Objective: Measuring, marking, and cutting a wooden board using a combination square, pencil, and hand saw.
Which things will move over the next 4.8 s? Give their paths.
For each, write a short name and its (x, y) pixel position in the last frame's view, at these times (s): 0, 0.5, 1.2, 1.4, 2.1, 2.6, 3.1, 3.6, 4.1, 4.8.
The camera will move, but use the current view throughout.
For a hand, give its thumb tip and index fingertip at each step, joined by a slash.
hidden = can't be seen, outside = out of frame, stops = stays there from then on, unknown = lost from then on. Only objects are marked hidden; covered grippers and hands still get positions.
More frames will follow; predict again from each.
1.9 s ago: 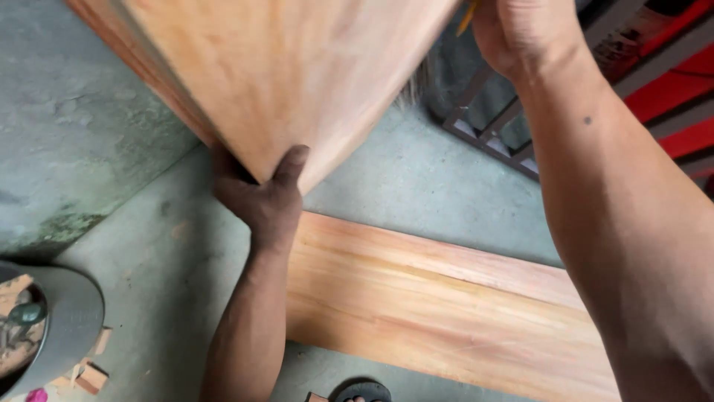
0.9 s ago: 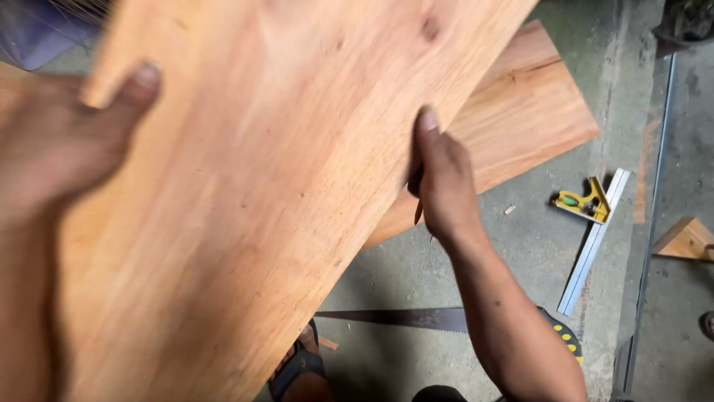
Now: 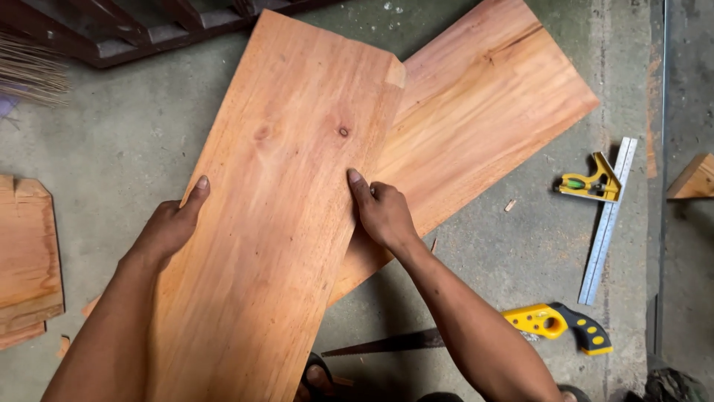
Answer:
wooden board with dark knot and clipped corners: (270, 229) (277, 218) (278, 218) (276, 211) (281, 217) (289, 229) (293, 247) (286, 223) (288, 216) (294, 218)
left hand: (207, 187)/(202, 226) (216, 179)/(214, 218) (221, 170)/(206, 209) (221, 167)/(192, 208) (225, 167)/(217, 212) (232, 177)/(221, 218) (235, 187)/(222, 218) (234, 171)/(212, 225) (233, 173)/(200, 218) (284, 209)/(208, 195)
right hand: (353, 174)/(362, 211) (357, 157)/(368, 197) (317, 311)/(333, 318) (295, 341)/(300, 339) (303, 323)/(306, 331) (316, 332)/(311, 326) (314, 353)/(307, 341) (307, 334)/(310, 337) (315, 335)/(311, 326) (316, 324)/(317, 318)

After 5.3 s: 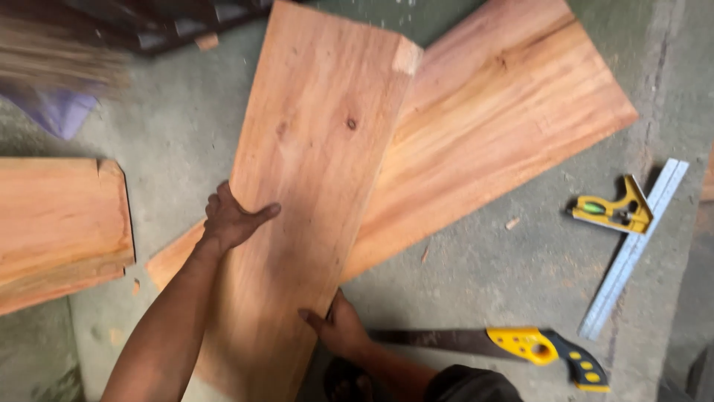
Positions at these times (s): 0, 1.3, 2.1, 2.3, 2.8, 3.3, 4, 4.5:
left hand: (279, 202)/(222, 179) (262, 142)/(259, 147) (263, 141)/(261, 148) (264, 140)/(259, 148) (264, 142)/(260, 151) stops
right hand: (302, 306)/(317, 282) (303, 306)/(320, 290) (307, 306)/(317, 288) (308, 306)/(316, 285) (310, 306)/(320, 283) (311, 307)/(321, 285) (317, 308)/(321, 289) (322, 296)/(330, 288)

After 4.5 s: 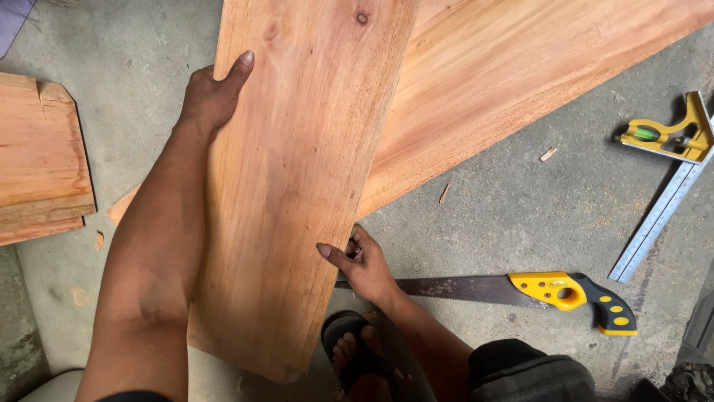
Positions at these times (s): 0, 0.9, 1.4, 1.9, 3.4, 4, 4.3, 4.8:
wooden board with dark knot and clipped corners: (290, 142) (289, 139) (292, 137) (289, 136) (284, 145) (293, 156) (292, 147) (291, 148)
left hand: (251, 55)/(248, 75) (253, 53)/(251, 71) (253, 54)/(250, 77) (252, 53)/(249, 77) (247, 54)/(232, 98) (256, 43)/(237, 90) (251, 42)/(224, 91) (248, 47)/(218, 91)
right hand: (322, 248)/(330, 241) (320, 249)/(333, 242) (322, 242)/(352, 252) (323, 241)/(333, 247) (319, 243)/(323, 233) (321, 244)/(322, 232) (322, 242)/(325, 235) (321, 243)/(328, 240)

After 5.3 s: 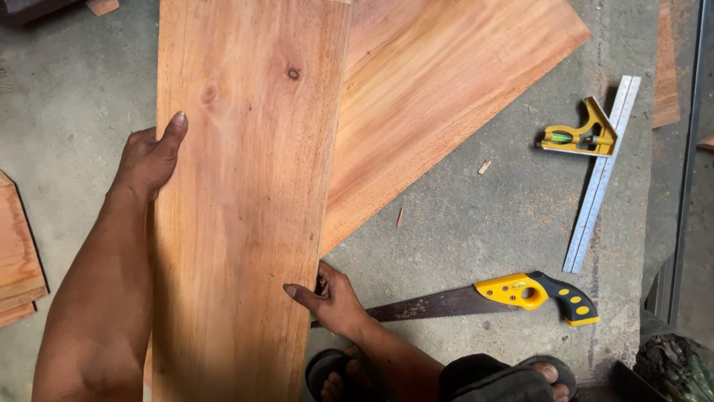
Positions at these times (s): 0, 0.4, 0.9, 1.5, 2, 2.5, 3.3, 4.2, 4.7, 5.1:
left hand: (185, 113)/(156, 151) (188, 113)/(163, 152) (187, 113)/(153, 149) (186, 112)/(159, 149) (186, 113)/(154, 149) (186, 114)/(158, 150) (181, 122)/(185, 146) (186, 115)/(156, 150) (185, 117)/(156, 152) (267, 131)/(241, 100)
right hand: (288, 287)/(293, 278) (288, 286)/(290, 273) (290, 286)/(294, 277) (290, 287)/(294, 276) (291, 287)/(294, 278) (291, 286)/(295, 277) (295, 294)/(297, 277) (290, 289)/(291, 276) (287, 290)/(291, 277) (340, 252)/(334, 262)

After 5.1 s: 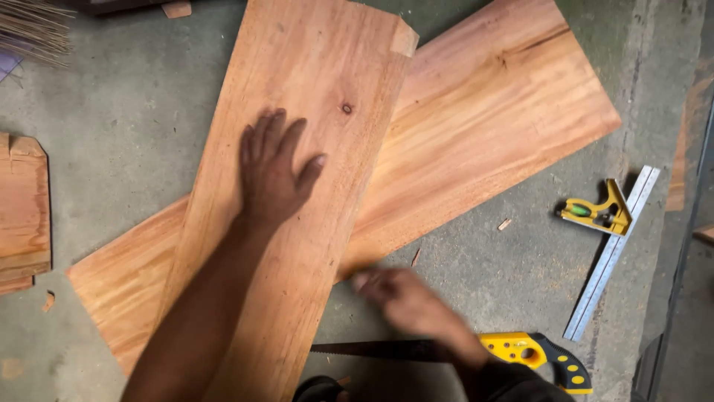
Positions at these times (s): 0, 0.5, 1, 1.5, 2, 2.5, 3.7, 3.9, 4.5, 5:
yellow pencil: hidden (468, 106) (445, 74) (467, 105) (463, 176) (409, 153) (402, 159) (414, 167) (428, 212) (423, 179)
left hand: (318, 156)/(299, 122) (331, 153)/(306, 116) (329, 152)/(308, 115) (326, 152)/(305, 116) (240, 182)/(175, 160) (208, 215)/(198, 197) (212, 210)/(203, 195) (212, 210)/(201, 194) (271, 227)/(219, 179) (322, 198)/(291, 143)
right hand: (365, 282)/(355, 290) (474, 107)/(482, 111) (453, 82)/(456, 78) (491, 67)/(484, 73) (504, 124)/(483, 153) (453, 114)/(432, 141) (454, 122)/(429, 148) (470, 126)/(441, 151) (436, 211)/(416, 209) (428, 188)/(422, 171)

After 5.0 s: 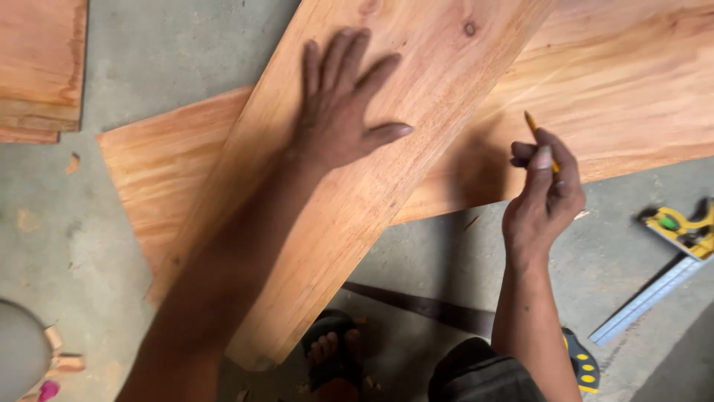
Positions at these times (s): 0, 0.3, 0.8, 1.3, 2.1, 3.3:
yellow pencil: (542, 142) (588, 71) (599, 1) (581, 22) (394, 258) (416, 225)
left hand: (407, 133)/(392, 57) (422, 129)/(408, 60) stops
right hand: (550, 154)/(540, 133) (621, 59)/(607, 46) (602, 6)/outside (584, 24)/(573, 20) (394, 275)/(389, 261) (415, 220)/(407, 225)

